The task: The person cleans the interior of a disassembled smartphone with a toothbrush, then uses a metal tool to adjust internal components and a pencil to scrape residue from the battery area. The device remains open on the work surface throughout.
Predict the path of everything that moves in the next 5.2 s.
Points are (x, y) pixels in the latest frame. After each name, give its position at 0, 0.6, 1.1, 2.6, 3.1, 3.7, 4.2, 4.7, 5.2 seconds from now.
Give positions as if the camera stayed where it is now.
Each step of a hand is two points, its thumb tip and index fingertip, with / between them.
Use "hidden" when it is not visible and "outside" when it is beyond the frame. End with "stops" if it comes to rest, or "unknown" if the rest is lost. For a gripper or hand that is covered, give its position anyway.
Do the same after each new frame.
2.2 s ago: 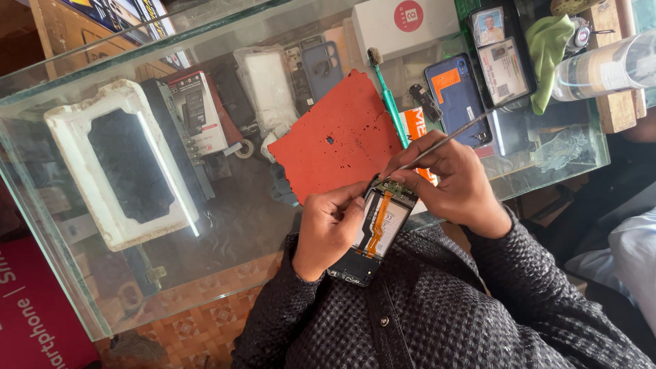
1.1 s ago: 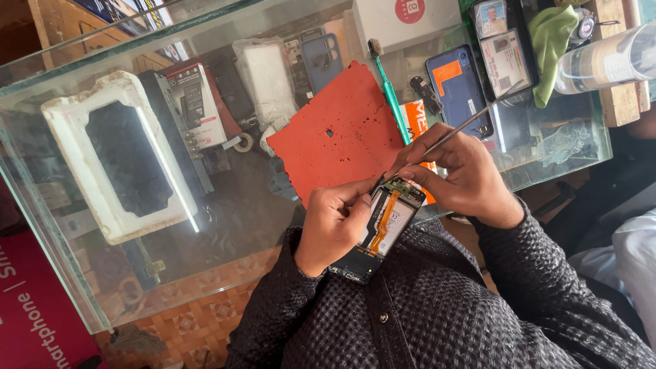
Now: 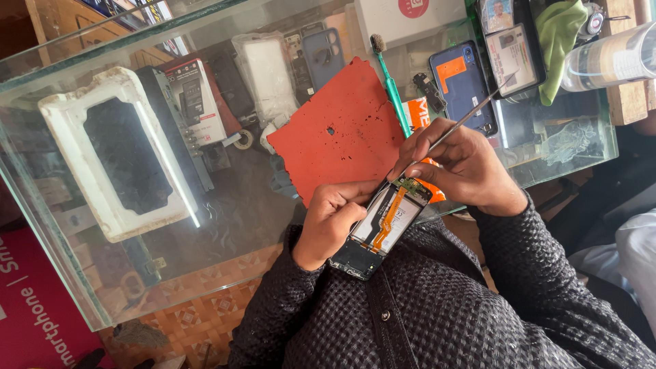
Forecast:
opened smartphone: (380, 227) (380, 227) (381, 225) (381, 226) (374, 226) (374, 235) (379, 236) (345, 191) (342, 160)
thin metal tool: (447, 133) (450, 133) (460, 126) (445, 129) (443, 128) (450, 164) (464, 153) (495, 104) (489, 84)
left hand: (361, 210)/(389, 186) (359, 213)/(388, 185) (372, 201)/(385, 189) (358, 216)/(370, 190) (369, 193)/(361, 205) (372, 200)/(354, 214) (373, 203)/(362, 217) (342, 156)/(337, 167) (358, 146)/(342, 132)
right hand: (411, 173)/(422, 160) (405, 182)/(412, 170) (429, 144)/(438, 132) (408, 146)/(421, 137) (402, 146)/(416, 135) (402, 175)/(420, 163) (421, 165)/(438, 151) (472, 108)/(485, 91) (498, 112)/(502, 108)

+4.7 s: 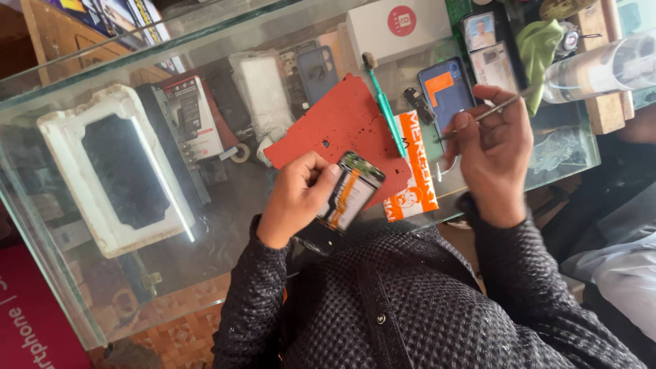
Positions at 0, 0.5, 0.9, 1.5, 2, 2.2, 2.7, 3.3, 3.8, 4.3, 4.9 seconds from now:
opened smartphone: (340, 202) (337, 171) (339, 174) (338, 175) (336, 176) (333, 177) (330, 176) stops
thin metal tool: (482, 116) (476, 97) (473, 94) (477, 97) stops
small black phone speaker cover: (419, 106) (419, 106) (419, 106) (420, 103) (421, 107) (370, 154) (361, 158) (361, 161) (365, 162) (362, 162) (362, 168)
orange and white Mercury packet: (412, 169) (412, 169) (412, 169) (412, 169) (412, 169) (412, 169) (412, 169) (412, 169) (412, 169) (408, 163) (388, 104)
left hand: (337, 168)/(332, 179) (352, 158)/(336, 144) (368, 192)/(345, 142) (365, 188)/(351, 152) (360, 188)/(346, 153) (358, 189)/(345, 155) (359, 187)/(352, 151) (361, 188)/(353, 147) (370, 183)/(352, 149) (365, 183)/(350, 151) (365, 188)/(349, 153)
right hand: (460, 119)/(472, 103) (486, 123)/(490, 119) (478, 118)/(483, 117) (425, 121)/(428, 107) (427, 125)/(425, 116) (390, 161)/(387, 149) (368, 175)/(360, 154) (375, 177)/(359, 154) (407, 162)/(416, 144) (404, 150)/(412, 144) (399, 83)/(403, 79)

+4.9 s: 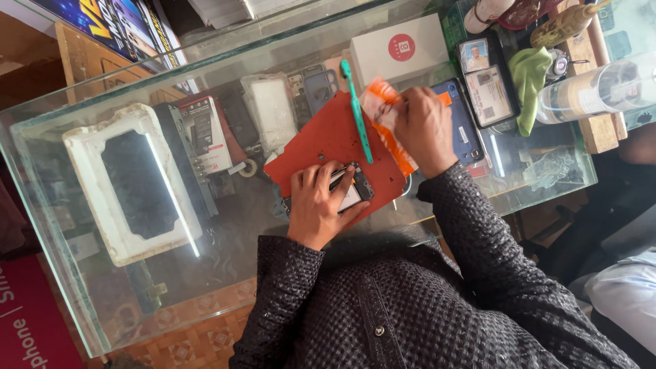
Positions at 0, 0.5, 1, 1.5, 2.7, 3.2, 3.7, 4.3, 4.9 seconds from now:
orange and white Mercury packet: (390, 123) (366, 93) (381, 90) stops
green cloth: (530, 80) (530, 80) (530, 80) (530, 80) (530, 66) (529, 78) stops
right hand: (400, 103)/(404, 100) (373, 72)/(375, 62) (385, 156)/(388, 145) (372, 192)/(366, 182) (519, 84)/(534, 72) unknown

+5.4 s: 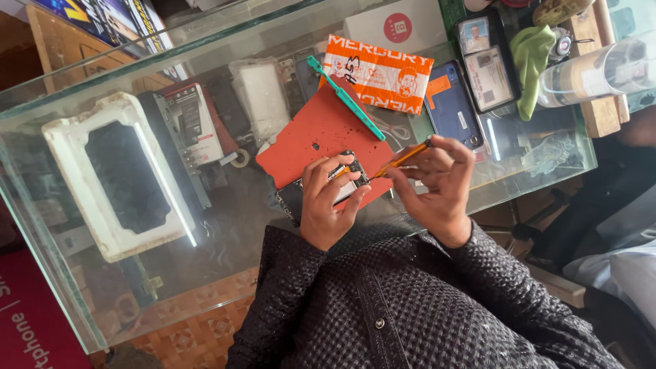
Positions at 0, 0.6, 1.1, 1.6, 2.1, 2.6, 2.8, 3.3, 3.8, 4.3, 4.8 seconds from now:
orange precision screwdriver: (402, 159) (393, 163) (378, 182) (392, 176) (391, 173) (384, 170) (383, 171) (376, 177) (382, 172) (380, 168) (377, 175)
left hand: (366, 187)/(356, 175) (361, 186)/(355, 179) (357, 185)/(354, 178) (360, 179)/(353, 160) stops
right hand: (393, 172)/(436, 140) (382, 176)/(420, 149) (371, 190)/(390, 176) (387, 183)/(409, 171) (386, 180)/(407, 168) (381, 177)/(397, 162) (381, 178)/(393, 164) (376, 185)/(378, 176) (368, 178)/(391, 163) (366, 170)/(384, 159) (371, 178)/(385, 167)

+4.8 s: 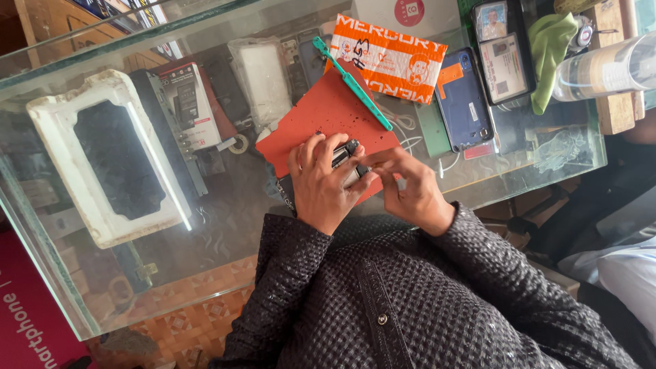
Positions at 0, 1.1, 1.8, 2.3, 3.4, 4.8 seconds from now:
orange precision screwdriver: (381, 166) (436, 140) (509, 127) (432, 145) (388, 170) (378, 179)
left hand: (371, 175)/(361, 151) (372, 175)/(356, 149) (367, 176)/(355, 149) (365, 179)/(360, 167) (360, 179)/(360, 171) (360, 173)/(353, 171)
right hand: (374, 169)/(390, 158) (423, 145)/(459, 138) (495, 132)/(535, 126) (423, 152)/(469, 128) (380, 177)/(414, 165) (373, 182)/(400, 178)

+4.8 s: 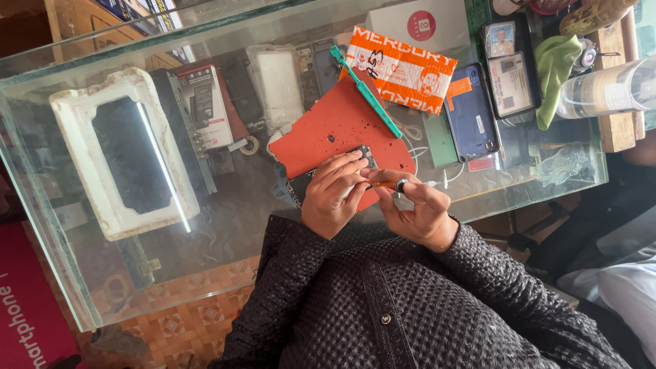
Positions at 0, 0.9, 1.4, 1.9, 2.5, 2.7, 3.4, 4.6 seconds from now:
opened smartphone: (332, 179) (334, 179) (333, 179) (334, 180) (336, 181) (336, 182) (336, 203) (333, 188)
small black phone speaker cover: (369, 160) (371, 166) (370, 169) (370, 169) (371, 166) (373, 168) (361, 202) (369, 171)
orange precision screwdriver: (385, 184) (389, 165) (380, 149) (376, 150) (406, 138) (417, 137) (431, 138) (425, 143)
left hand: (366, 179)/(360, 176) (374, 180)/(360, 163) (361, 176)/(362, 155) (361, 176)/(363, 154) (388, 187)/(350, 139) (388, 190)/(355, 141) (350, 185)/(352, 182) (380, 182)/(360, 153)
right hand: (379, 188)/(407, 184) (383, 172)/(406, 163) (379, 155)/(397, 144) (375, 156)/(390, 145) (401, 146)/(429, 132) (410, 144)/(440, 131) (420, 145)/(457, 131) (418, 150)/(449, 139)

